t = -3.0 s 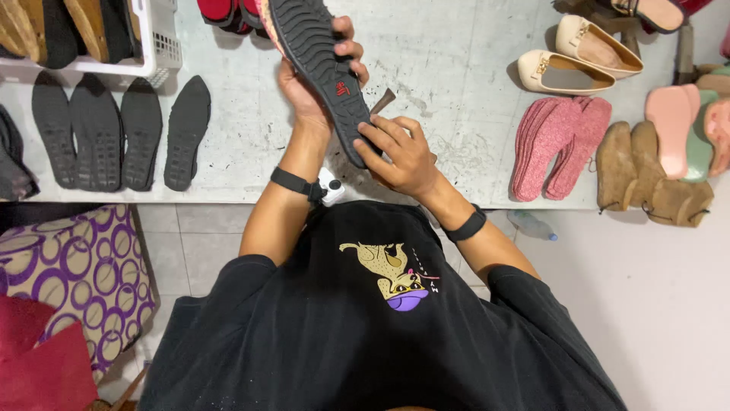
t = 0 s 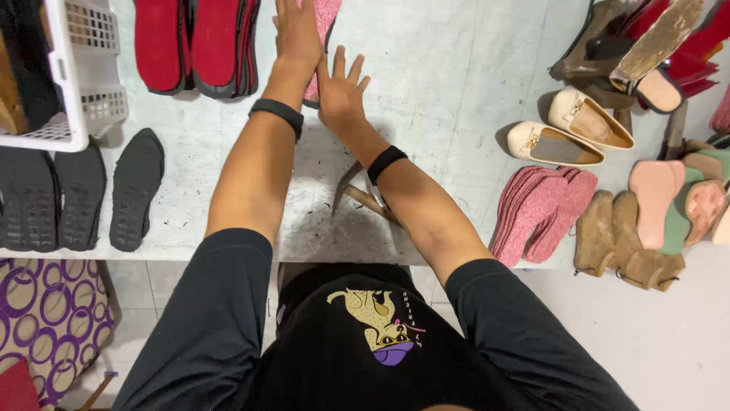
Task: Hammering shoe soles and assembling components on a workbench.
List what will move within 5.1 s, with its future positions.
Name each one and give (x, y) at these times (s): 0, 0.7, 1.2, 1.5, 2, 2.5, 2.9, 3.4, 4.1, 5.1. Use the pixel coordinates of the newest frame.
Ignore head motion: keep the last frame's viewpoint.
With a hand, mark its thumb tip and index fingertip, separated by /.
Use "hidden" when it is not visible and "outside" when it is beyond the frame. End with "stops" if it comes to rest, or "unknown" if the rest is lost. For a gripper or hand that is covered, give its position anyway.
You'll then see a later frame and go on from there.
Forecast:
black treaded sole with pink insole attached: (323, 34) (284, 13) (284, 13) (284, 13) (284, 13) (284, 13) (284, 13) hidden hidden hidden
pink speckled insole: (529, 212) (529, 212) (529, 212) (529, 212) (529, 212) (567, 241) (585, 258) (456, 227) (308, 186) (322, 188)
right hand: (327, 100)/(325, 56) (308, 85)/(318, 36) (296, 137)/(305, 103) (315, 173)/(331, 142) (458, 236)/(486, 219) (506, 258)/(523, 245) (519, 267)/(547, 252) (420, 254)/(440, 224) (312, 222)/(316, 190) (322, 216)/(324, 183)

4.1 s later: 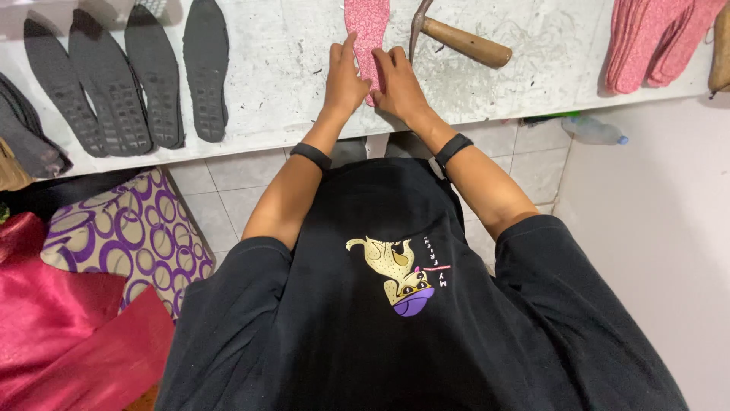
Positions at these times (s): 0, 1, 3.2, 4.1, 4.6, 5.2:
black treaded sole with red logo: hidden hidden (335, 90) (399, 65) (362, 54) (343, 49)
left hand: (366, 79)/(353, 31) (371, 69)/(370, 44) (320, 118)/(321, 80) (391, 108)/(385, 77) (364, 104)/(363, 68) (352, 50)/(365, 44)
right hand: (374, 95)/(375, 49) (386, 83)/(384, 34) unknown

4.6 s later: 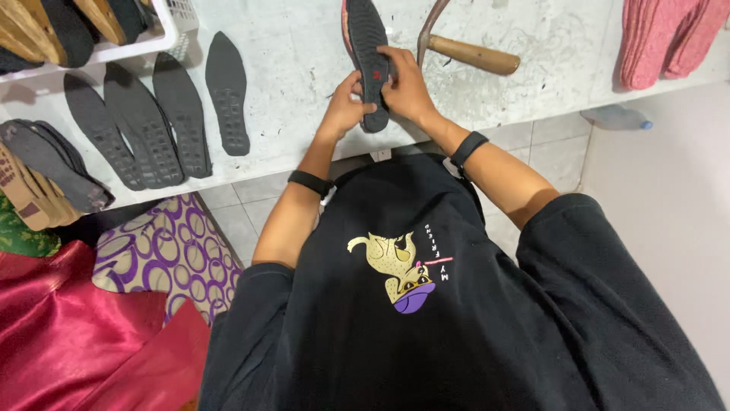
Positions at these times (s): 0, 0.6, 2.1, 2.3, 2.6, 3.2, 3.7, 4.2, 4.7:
black treaded sole with red logo: (370, 59) (348, 56) (441, 38) (439, 33) (436, 35) (443, 36) (477, 19) (472, 5) (434, 9)
wooden-handled hammer: (462, 51) (462, 51) (511, 33) (501, 30) (505, 24) outside outside outside (542, 12)
left hand: (375, 109)/(372, 73) (356, 56)/(370, 48) (462, 26)/(464, 18) (460, 30)/(463, 13) (456, 35)/outside (465, 42)/outside (495, 39)/outside (495, 21)/outside (457, 28)/outside
right hand: (392, 86)/(380, 49) (370, 86)/(378, 61) (508, 52)/(522, 51) (502, 49)/(512, 50) (501, 43)/(515, 43) (513, 12)/outside outside (559, 23)/outside (516, 38)/(525, 24)

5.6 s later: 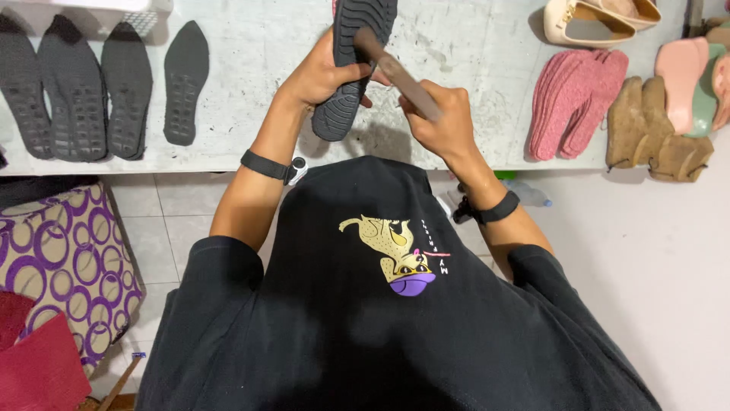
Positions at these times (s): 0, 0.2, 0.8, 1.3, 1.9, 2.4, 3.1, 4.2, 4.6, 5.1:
black treaded sole with red logo: (354, 63) (357, 64) (363, 64) (352, 49) (360, 54) (344, 49) (365, 41) (361, 24) (385, 15) (440, 41)
wooden-handled hammer: (401, 78) (395, 79) (431, 35) (420, 64) (388, 111) (391, 144) (401, 92) outside (454, 22) (487, 64)
left hand: (367, 67)/(373, 25) (373, 66)/(375, 23) (373, 79)/(381, 27) (355, 23)/outside (361, 15)/(375, 23) (341, 7)/(354, 13) (329, 6)/(391, 13) outside/(383, 29) outside/(413, 12) outside/(461, 8)
right hand: (406, 96)/(412, 99) (407, 104)/(406, 104) (410, 55)/(417, 43) (408, 94)/(417, 83) (404, 129)/(408, 129) (408, 151)/(415, 149) (405, 115)/(412, 112) (419, 24)/(430, 17) (445, 52)/(453, 53) (490, 91)/(496, 95)

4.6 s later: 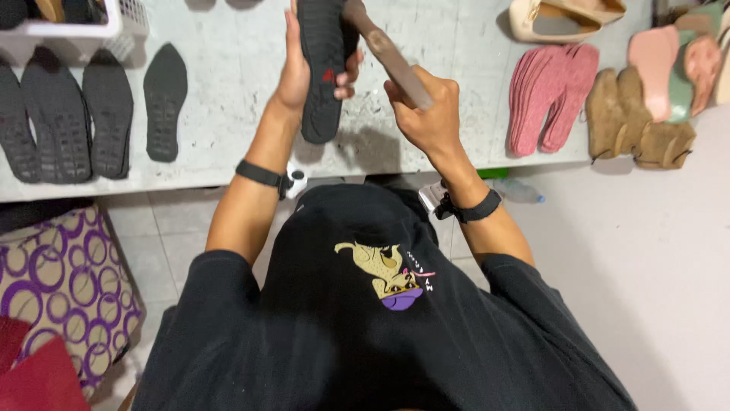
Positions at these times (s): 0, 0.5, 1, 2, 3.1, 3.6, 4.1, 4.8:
black treaded sole with red logo: (325, 59) (384, 75) (429, 92) (319, 90) (266, 98) (280, 88) (317, 102) (252, 77)
wooden-handled hammer: (391, 59) (430, 93) (469, 136) (374, 169) (306, 73) (371, 53) (381, 70) (296, 135)
left hand: (283, 17)/(353, 53) (346, 38)/(400, 42) (398, 61)/(445, 60) (267, 52)/(327, 48) (225, 46)/(299, 78) (237, 34)/(310, 58) (275, 60)/(338, 72) (208, 22)/(276, 39)
right hand: (387, 87)/(396, 87) (437, 117)/(444, 120) (480, 151)/(489, 153) (393, 175)/(406, 170) (307, 102)/(313, 95) (352, 78)/(364, 70) (377, 100)/(385, 95) (326, 156)/(327, 149)

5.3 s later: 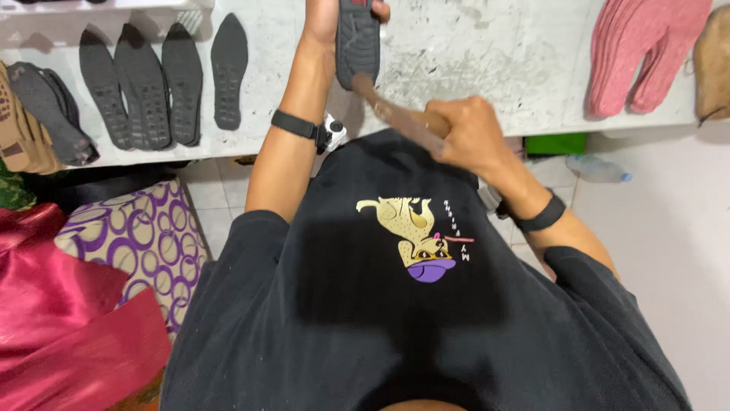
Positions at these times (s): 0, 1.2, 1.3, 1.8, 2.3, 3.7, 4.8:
black treaded sole with red logo: (358, 32) (444, 25) (443, 30) (424, 46) (362, 39) (458, 5) (440, 22)
wooden-handled hammer: (403, 119) (482, 58) (489, 55) (471, 11) (441, 1) (494, 74) (481, 47)
left hand: outside outside outside (395, 0)/(444, 22) outside/(392, 8) outside outside
right hand: (426, 135)/(432, 126) (509, 78)/(515, 70) (514, 77)/(517, 67) (490, 33)/(493, 29) (440, 36)/(441, 21) (511, 91)/(513, 73) (436, 72)/(453, 62)

